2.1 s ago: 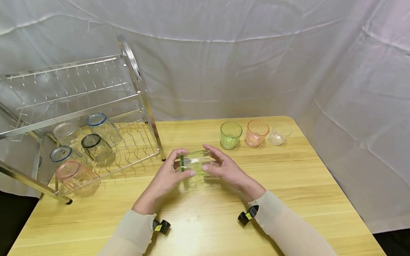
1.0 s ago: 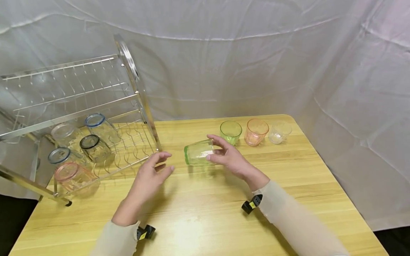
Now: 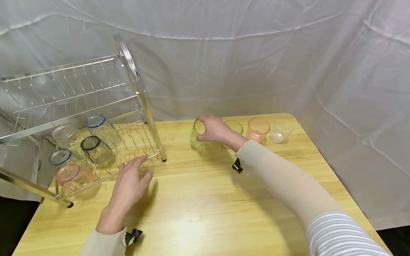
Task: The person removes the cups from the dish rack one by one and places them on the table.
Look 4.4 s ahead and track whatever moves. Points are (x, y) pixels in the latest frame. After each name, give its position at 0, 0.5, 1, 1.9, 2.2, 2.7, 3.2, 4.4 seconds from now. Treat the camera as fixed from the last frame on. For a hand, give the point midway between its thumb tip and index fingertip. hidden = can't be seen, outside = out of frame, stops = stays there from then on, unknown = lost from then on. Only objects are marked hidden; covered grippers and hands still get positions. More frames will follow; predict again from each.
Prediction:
left hand: (151, 162) (151, 163) (151, 164) (151, 164) (151, 164) (146, 158) (121, 141) (101, 142)

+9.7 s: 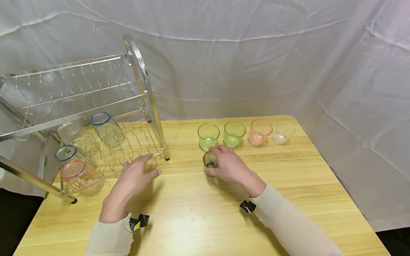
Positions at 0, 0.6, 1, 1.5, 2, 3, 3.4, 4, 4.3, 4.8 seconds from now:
blue transparent cup: (108, 129) (108, 129) (108, 129) (108, 129) (113, 132) (114, 132) (117, 133) (129, 140) (135, 147) (159, 154)
left hand: (158, 161) (158, 161) (149, 149) (116, 121) (111, 121) (108, 129) (108, 127) (124, 135) (131, 140) (156, 152)

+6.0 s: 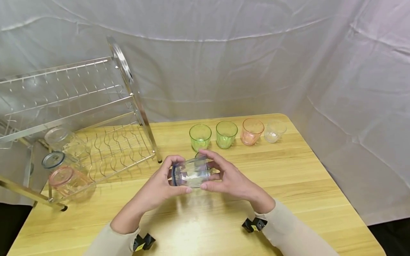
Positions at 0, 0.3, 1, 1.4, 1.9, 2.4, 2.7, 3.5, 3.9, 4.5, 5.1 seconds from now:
blue transparent cup: (190, 173) (194, 169) (230, 145) (237, 146) (236, 153) (233, 156) stops
left hand: (189, 174) (188, 173) (146, 158) (147, 164) stops
right hand: (201, 169) (204, 165) (236, 136) (238, 139) (234, 150) (230, 150) stops

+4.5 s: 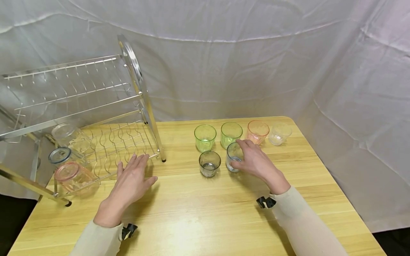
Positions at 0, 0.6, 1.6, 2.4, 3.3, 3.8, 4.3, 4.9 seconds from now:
pink transparent cup: (76, 179) (76, 179) (80, 178) (87, 175) (107, 156) (124, 159) (149, 165) (178, 177)
right hand: (235, 151) (235, 151) (235, 151) (235, 151) (234, 151) (237, 150) (232, 150) (212, 166)

